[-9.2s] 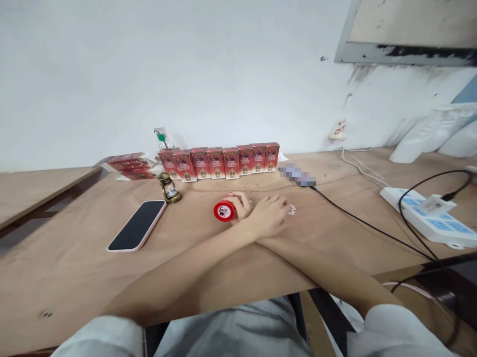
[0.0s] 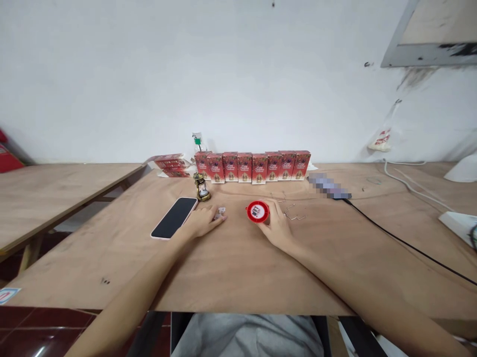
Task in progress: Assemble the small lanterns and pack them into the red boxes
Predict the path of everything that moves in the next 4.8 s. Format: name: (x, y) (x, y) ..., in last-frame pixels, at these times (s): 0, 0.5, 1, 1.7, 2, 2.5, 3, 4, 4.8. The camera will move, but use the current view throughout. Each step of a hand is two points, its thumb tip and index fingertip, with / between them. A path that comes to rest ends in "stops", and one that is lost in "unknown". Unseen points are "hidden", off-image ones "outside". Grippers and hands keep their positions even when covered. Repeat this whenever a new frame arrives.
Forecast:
small red lantern: (258, 211) (256, 213) (257, 213) (255, 214) (253, 217) stops
white battery cover: (219, 216) (219, 216) (238, 226) (236, 208) (240, 213) (237, 211) (242, 216) (251, 220) (251, 218)
left hand: (225, 216)/(216, 218) (237, 210)/(233, 210) (243, 230)/(237, 225) (238, 208)/(240, 209) (241, 213)/(238, 213) (239, 207)/(238, 208) (245, 215)/(242, 215) (248, 221)/(254, 218) (243, 215)/(240, 220)
right hand: (257, 217)/(258, 203) (257, 219)/(256, 204) (258, 218)/(256, 204) (258, 220)/(254, 205) (257, 222)/(251, 207) stops

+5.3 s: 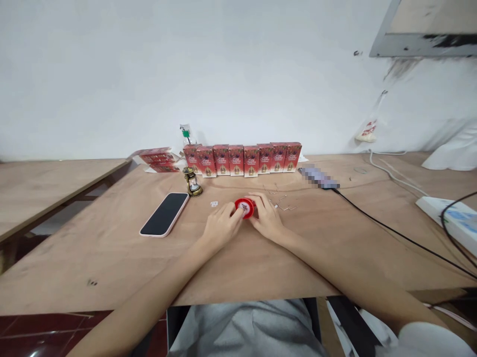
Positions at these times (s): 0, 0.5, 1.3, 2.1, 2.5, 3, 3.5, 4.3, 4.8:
left hand: (239, 212)/(238, 215) (240, 215)/(241, 217) (242, 213)/(235, 216) (238, 216)/(232, 217) (240, 216)/(232, 214) (240, 213)/(236, 210) (239, 212)/(238, 210) (234, 204)/(234, 204) (241, 206)/(238, 208)
right hand: (250, 213)/(245, 199) (249, 213)/(243, 200) (250, 212)/(243, 199) (252, 213)/(243, 202) (252, 213)/(243, 202) (250, 211)/(245, 199) (251, 211)/(245, 200) (245, 219)/(243, 200) (245, 225)/(243, 204)

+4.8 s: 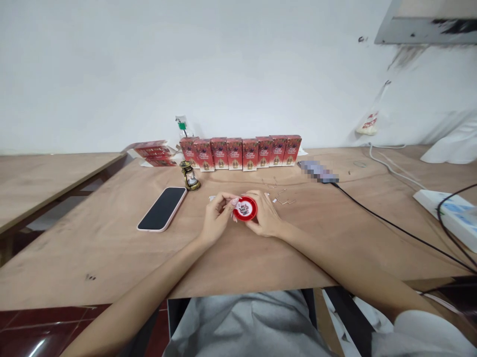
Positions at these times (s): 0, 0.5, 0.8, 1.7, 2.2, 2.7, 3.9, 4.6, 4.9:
small red lantern: (245, 208) (248, 206) (246, 207) (249, 213) (245, 215) (245, 217) (252, 208) (220, 186) (214, 182)
white battery cover: (236, 203) (237, 203) (238, 203) (247, 212) (245, 215) (245, 216) hidden hidden hidden
left hand: (239, 200)/(236, 203) (240, 200)/(238, 200) (238, 200)/(239, 199) (247, 210)/(246, 208) (246, 211)/(244, 201) (250, 222)/(243, 205) (239, 230)/(240, 221) (208, 200)/(205, 183) (198, 194)/(196, 178)
right hand: (244, 219)/(241, 198) (238, 216)/(251, 193) (245, 217)/(243, 194) (243, 222)/(243, 201) (243, 218)/(240, 203) (242, 221)/(240, 205) (229, 234)/(228, 232) (270, 185)/(272, 183) (264, 190)/(267, 190)

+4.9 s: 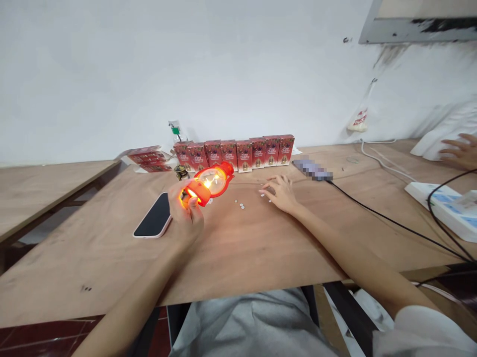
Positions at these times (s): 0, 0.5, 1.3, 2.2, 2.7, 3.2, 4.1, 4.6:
small red lantern: (208, 185) (213, 190) (214, 186) (208, 199) (211, 202) (213, 203) (230, 201) (229, 208)
left hand: (192, 198)/(190, 182) (199, 192)/(199, 184) (201, 190)/(201, 185) (198, 196)/(198, 194) (196, 195)/(198, 198) (195, 193)/(198, 200) (235, 212)/(228, 194) (238, 211)/(226, 199)
right hand: (260, 191)/(263, 190) (263, 191)/(265, 192) (262, 194)/(264, 196) (251, 215)/(251, 201) (252, 297)/(242, 262) (257, 285)/(243, 289) (233, 217)/(236, 211) (240, 205)/(249, 204)

